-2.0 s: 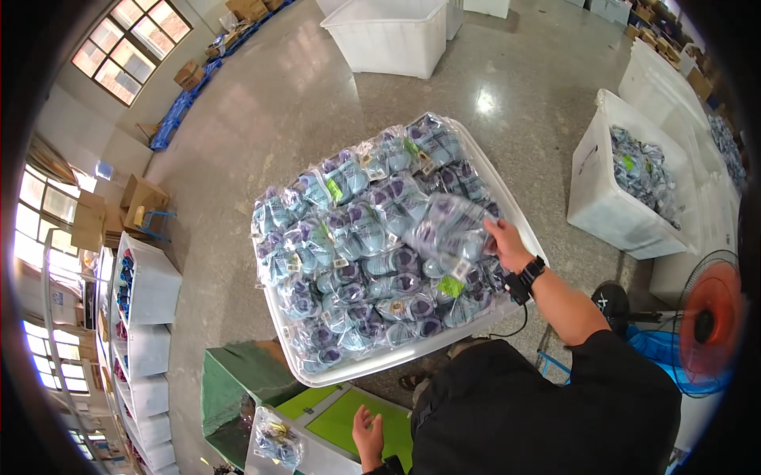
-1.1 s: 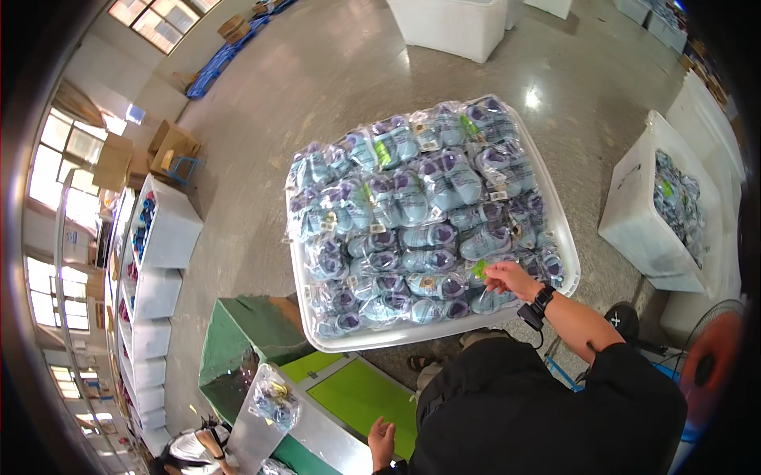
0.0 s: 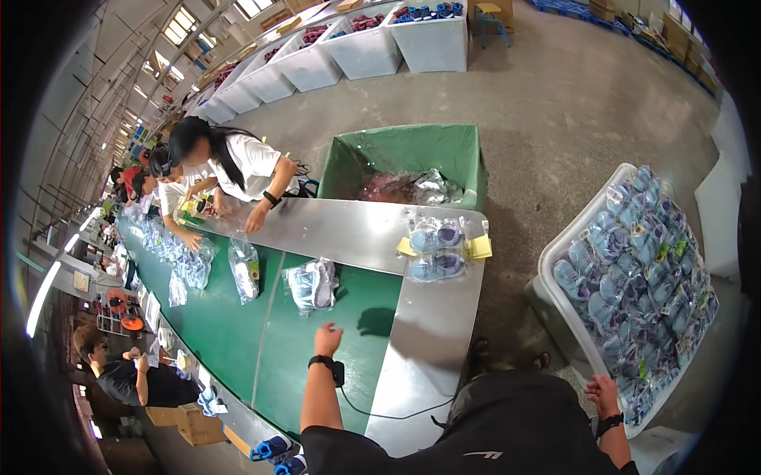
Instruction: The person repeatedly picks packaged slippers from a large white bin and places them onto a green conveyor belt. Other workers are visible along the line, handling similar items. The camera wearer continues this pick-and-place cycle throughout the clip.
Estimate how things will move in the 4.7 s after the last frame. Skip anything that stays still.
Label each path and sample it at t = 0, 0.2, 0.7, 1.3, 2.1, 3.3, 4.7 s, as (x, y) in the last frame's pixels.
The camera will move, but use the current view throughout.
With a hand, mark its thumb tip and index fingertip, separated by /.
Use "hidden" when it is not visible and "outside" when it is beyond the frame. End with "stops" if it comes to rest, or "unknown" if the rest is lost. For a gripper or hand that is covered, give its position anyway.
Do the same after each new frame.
bagged pair of light blue slippers: (310, 285) (311, 283) (321, 286) (364, 298) (469, 327) (678, 378) (662, 372)
left hand: (342, 329)/(333, 323) (322, 303)/(312, 301) (365, 302)/(348, 291) (347, 313)/(361, 308) (420, 314)/(444, 309) (539, 368)/(533, 362) (484, 398)/(473, 391)
right hand: (599, 376)/(594, 379) (598, 393)/(593, 396) (572, 405)/(570, 409) (578, 389)/(575, 392) (582, 382)/(577, 383) (666, 392)/(663, 389) (658, 385)/(662, 389)

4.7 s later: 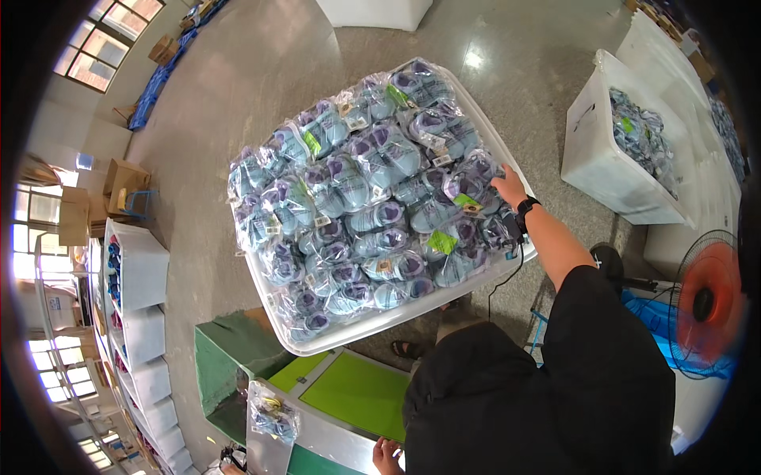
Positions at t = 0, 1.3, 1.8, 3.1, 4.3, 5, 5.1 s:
bagged pair of light blue slippers: outside outside outside outside (334, 450) (340, 427) (343, 424)
left hand: (384, 443)/(383, 438) (382, 436)/(381, 432) (384, 433)/(384, 429) (378, 453)/(376, 449) outside (319, 468)/(322, 460) (328, 471)/(323, 459)
right hand: (492, 181)/(505, 165) (501, 167)/(507, 163) (503, 174)/(511, 170) (491, 250)/(489, 249) (405, 321)/(410, 314) (405, 333)/(405, 321) (403, 325)/(407, 315)

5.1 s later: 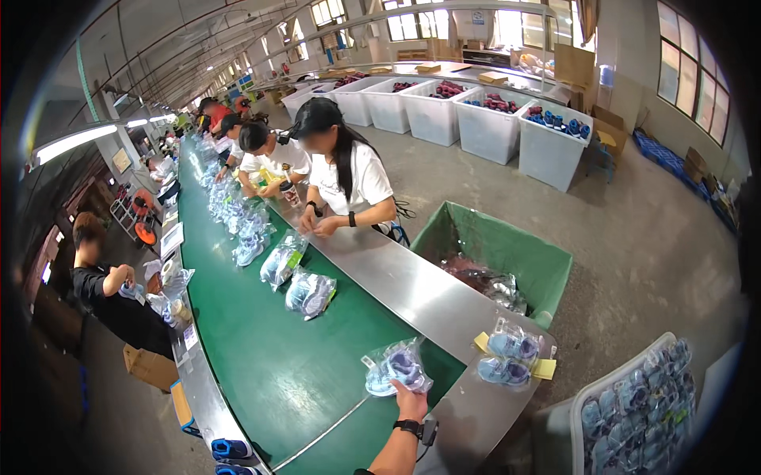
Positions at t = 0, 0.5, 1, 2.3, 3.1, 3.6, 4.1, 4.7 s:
bagged pair of light blue slippers: (398, 368) (444, 387) (543, 444) (623, 465) outside outside stops
left hand: (393, 378)/(405, 371) (401, 389)/(424, 384) (494, 423)/(516, 422) (595, 456)/(592, 460) (605, 434)/(597, 447) (523, 436)/(517, 438) (501, 445)/(495, 443) (426, 416)/(420, 407)
right hand: outside (584, 471)/(588, 463) (604, 453)/(600, 444) (628, 474)/(629, 457) (617, 465)/(608, 456) outside outside outside

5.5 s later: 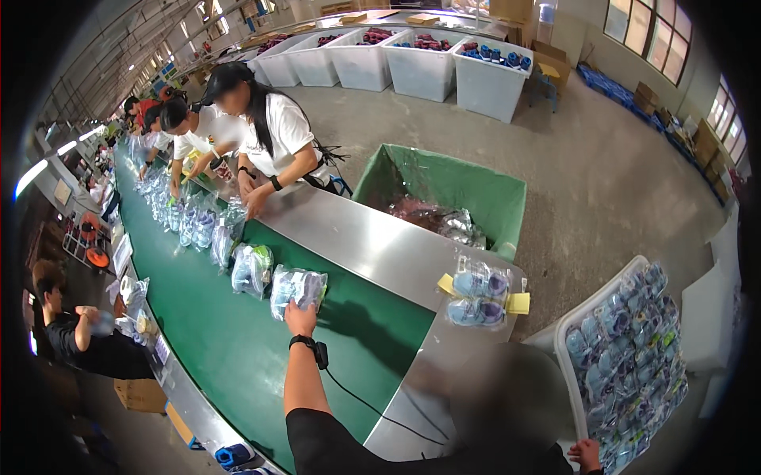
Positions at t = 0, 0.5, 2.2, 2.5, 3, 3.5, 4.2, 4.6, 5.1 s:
bagged pair of light blue slippers: (297, 292) (331, 316) (561, 428) (569, 415) (629, 384) (622, 387) (622, 387) hidden hidden
left hand: (311, 305)/(291, 299) (358, 331)/(341, 327) (575, 383)/(573, 396) (564, 367)/(565, 372) (484, 379)/(479, 378) (478, 394)/(472, 392) (466, 392)/(461, 388) (393, 367)/(389, 364) (409, 388)/(415, 392)
right hand: (580, 441)/(576, 443) (567, 445)/(567, 444) (614, 383)/(593, 396) (617, 399)/(605, 397) (636, 404)/(635, 400) (606, 422)/(607, 420) (575, 446)/(572, 448) (579, 432)/(576, 434) (568, 412)/(564, 418)

